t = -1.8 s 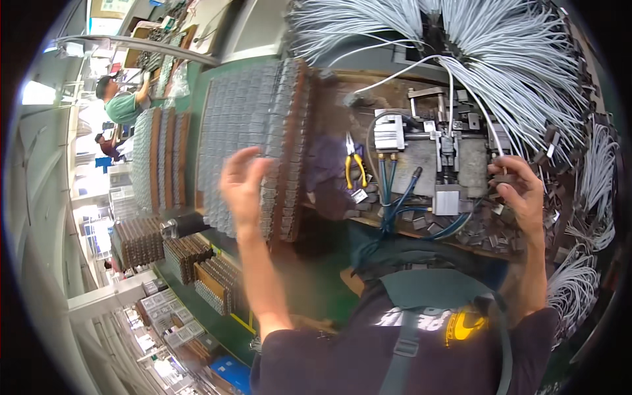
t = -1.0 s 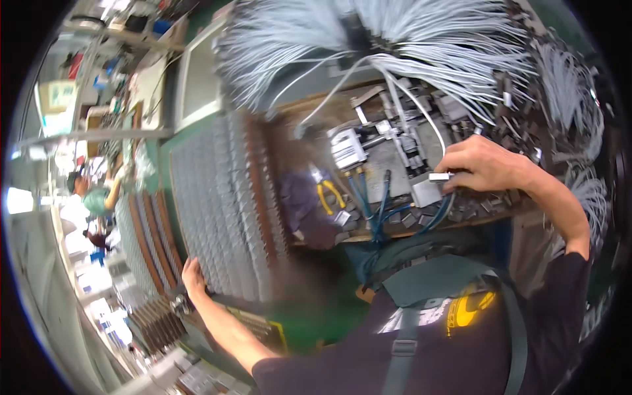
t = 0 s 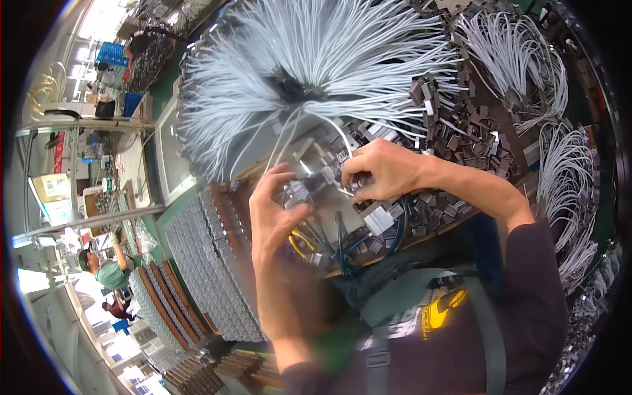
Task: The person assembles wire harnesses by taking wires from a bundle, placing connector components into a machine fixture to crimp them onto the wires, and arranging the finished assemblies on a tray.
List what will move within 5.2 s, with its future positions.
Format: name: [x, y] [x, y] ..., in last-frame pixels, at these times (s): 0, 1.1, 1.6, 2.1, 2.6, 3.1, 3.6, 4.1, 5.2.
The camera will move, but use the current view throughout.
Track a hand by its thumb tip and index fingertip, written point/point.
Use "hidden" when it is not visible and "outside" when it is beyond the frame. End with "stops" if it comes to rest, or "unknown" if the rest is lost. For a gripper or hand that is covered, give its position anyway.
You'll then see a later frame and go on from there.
white cable with metal end shell: [342, 134] [323, 156] [314, 157] [329, 144] [333, 145] [329, 136] [319, 140] [324, 148] [324, 148]
small gray connector block: [295, 194] [335, 227] [330, 235] [345, 213] [347, 205] [347, 181] stops
left hand: [310, 206]/[297, 176] [349, 237]/[327, 212] [348, 239]/[318, 219] [348, 215]/[336, 204] [348, 206]/[339, 198] [329, 210]/[319, 202] [331, 216]/[323, 207] [338, 215]/[329, 203] [349, 242]/[342, 229]
right hand: [360, 204]/[353, 189] [350, 222]/[333, 206] [331, 215]/[337, 216] [343, 198]/[346, 196] [351, 213]/[353, 191] [360, 187]/[353, 165] [357, 173]/[351, 153] [398, 108]/[398, 105] [391, 86]/[392, 85]

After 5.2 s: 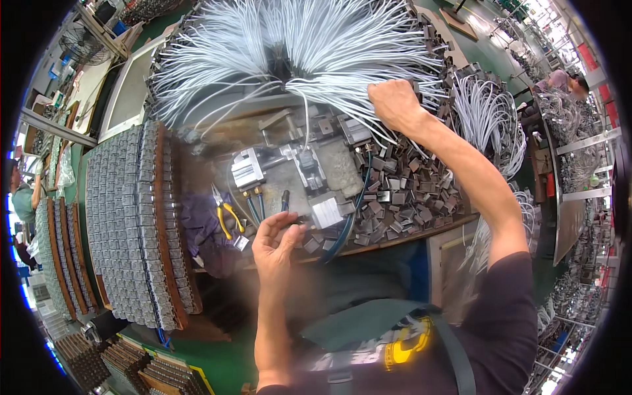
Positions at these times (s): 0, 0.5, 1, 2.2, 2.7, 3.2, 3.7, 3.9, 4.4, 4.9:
white cable with metal end shell: hidden hidden [336, 91] [313, 119] [343, 113] [330, 98] [310, 121] [310, 120] [311, 123] [315, 124]
small gray connector block: hidden hidden hidden [99, 284] [257, 174] [278, 143] [285, 192] [289, 193] [288, 195] [300, 198]
left hand: [295, 226]/[287, 212] [296, 225]/[288, 212] [274, 227]/[264, 213] [95, 278]/[93, 273] [260, 201]/[252, 163] [271, 174]/[275, 143] [292, 222]/[283, 186] [295, 225]/[289, 185] [296, 226]/[287, 188] [294, 220]/[279, 191]
right hand: [380, 98]/[380, 98] [369, 116]/[369, 110] [368, 99]/[381, 99] [322, 188]/[324, 177] [369, 175]/[383, 162] [351, 185]/[334, 166] [308, 211]/[298, 190] [307, 207]/[298, 187] [307, 206]/[299, 183] [295, 184]/[301, 185]

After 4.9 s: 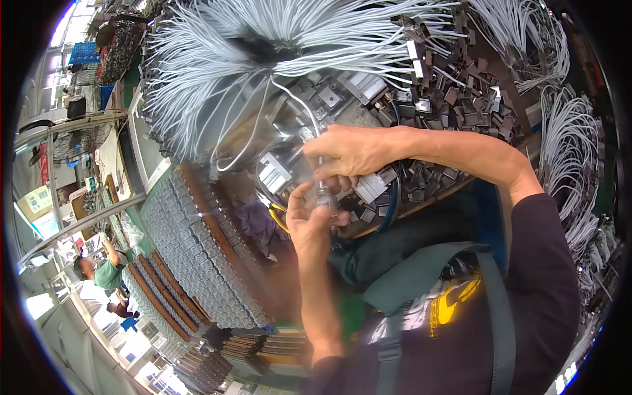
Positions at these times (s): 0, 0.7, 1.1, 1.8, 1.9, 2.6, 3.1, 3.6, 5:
white cable with metal end shell: [309, 111] [301, 109] [295, 94] [279, 117] [279, 117] [279, 117] [279, 117] hidden hidden
white cable with metal end shell: hidden hidden hidden hidden hidden [231, 121] [314, 106] [289, 109] [295, 116]
small gray connector block: [325, 198] [314, 172] [306, 154] [291, 170] [291, 170] [291, 170] [291, 170] hidden hidden
small gray connector block: hidden hidden hidden hidden hidden [195, 297] [186, 245] [283, 153] [314, 193]
left hand: [334, 209]/[311, 182] [321, 167]/[314, 164] [293, 191]/[280, 180] [181, 305]/[174, 303] [187, 304]/[185, 303] [191, 294]/[185, 292] [200, 257]/[179, 228] [316, 160]/[302, 121] [332, 203]/[318, 166]
right hand: [319, 179]/[327, 174] [330, 194]/[327, 158] [338, 149]/[327, 117] [328, 96]/[318, 71] [365, 50]/[367, 32] [352, 75]/[346, 82] [409, 156]/[408, 134] [409, 171]/[381, 151] [343, 184]/[331, 169]

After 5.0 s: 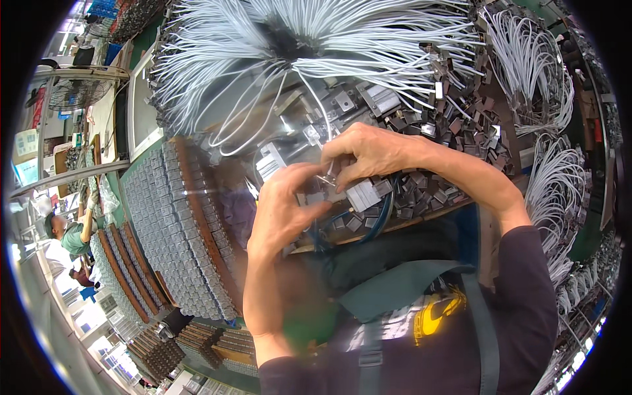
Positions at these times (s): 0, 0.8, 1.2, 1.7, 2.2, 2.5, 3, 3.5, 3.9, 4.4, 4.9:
white cable with metal end shell: [322, 109] [321, 105] [316, 108] [312, 91] [304, 93] [305, 93] [310, 103] stops
white cable with metal end shell: hidden hidden hidden hidden hidden hidden hidden [368, 55] [356, 47] [338, 96] [351, 120]
small gray connector block: [318, 189] [321, 193] [327, 172] [335, 146] [333, 146] stops
small gray connector block: hidden hidden hidden hidden hidden hidden hidden hidden hidden [161, 271] [133, 246]
left hand: [327, 203]/[320, 165] [326, 202]/[308, 185] [323, 165]/[315, 160] [225, 204]/[215, 193] [158, 245]/[153, 242] [151, 253]/[148, 251] [149, 250]/[151, 252] [151, 255]/[160, 256] [150, 262]/[158, 257] [157, 266]/[159, 262] [138, 249]/[129, 238]
right hand: [342, 187]/[333, 170] [313, 176]/[321, 174] [330, 193]/[331, 160] [351, 157]/[345, 129] [343, 161]/[338, 137] [345, 157]/[342, 132] [406, 67]/[403, 51] [424, 62]/[422, 54] [412, 39]/[416, 33] [367, 95]/[364, 93] [395, 176]/[392, 169]

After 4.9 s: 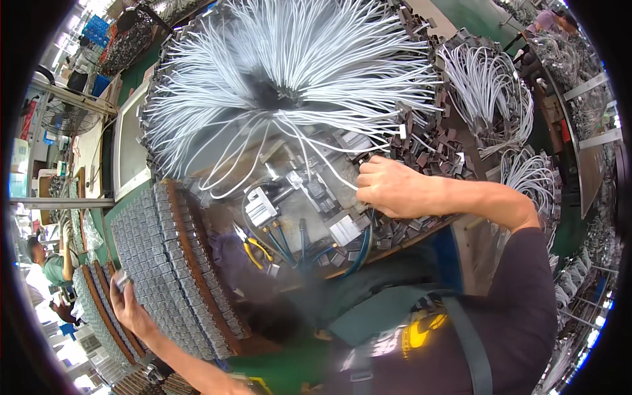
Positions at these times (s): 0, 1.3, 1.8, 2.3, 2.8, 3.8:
white cable with metal end shell: [328, 164] [301, 151] [306, 156] [287, 171] [306, 153] [286, 140]
small gray connector block: [122, 281] [303, 227] [305, 231] [300, 243] [314, 217] [310, 190]
left hand: [128, 285]/[118, 273] [317, 243]/[304, 210] [323, 248]/[310, 220] [308, 251]/[286, 234] [315, 219]/[305, 215] [301, 222]/[294, 213]
right hand: [370, 209]/[367, 203] [324, 229]/[312, 209] [325, 231]/[303, 207] [295, 233]/[301, 228] [314, 224]/[318, 203] [323, 187]/[300, 156]

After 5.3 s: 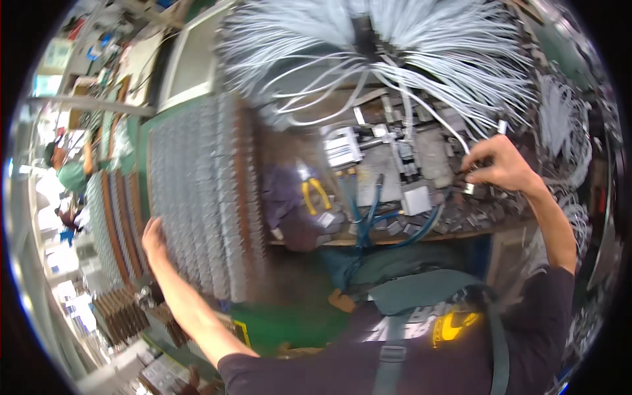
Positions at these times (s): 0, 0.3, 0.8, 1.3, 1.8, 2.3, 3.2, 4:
white cable with metal end shell: [436, 117] [436, 116] [405, 98] [401, 101] [404, 99] [399, 106] [385, 111] [404, 108]
small gray connector block: [157, 224] [122, 204] [419, 149] [366, 183] [376, 176] [374, 187] [366, 182] [390, 170]
left hand: [160, 219]/[158, 215] [127, 203]/[125, 194] [418, 164]/[419, 131] [369, 198]/[372, 163] [383, 196]/[377, 160] [383, 208]/[379, 170] [373, 193]/[352, 175] [388, 174]/[376, 164]
right hand: [476, 176]/[472, 166] [472, 178]/[464, 165] [452, 188]/[435, 175] [408, 186]/[404, 161] [404, 182]/[400, 161] [401, 189]/[395, 170] [378, 172]/[386, 164] [400, 195]/[407, 163]

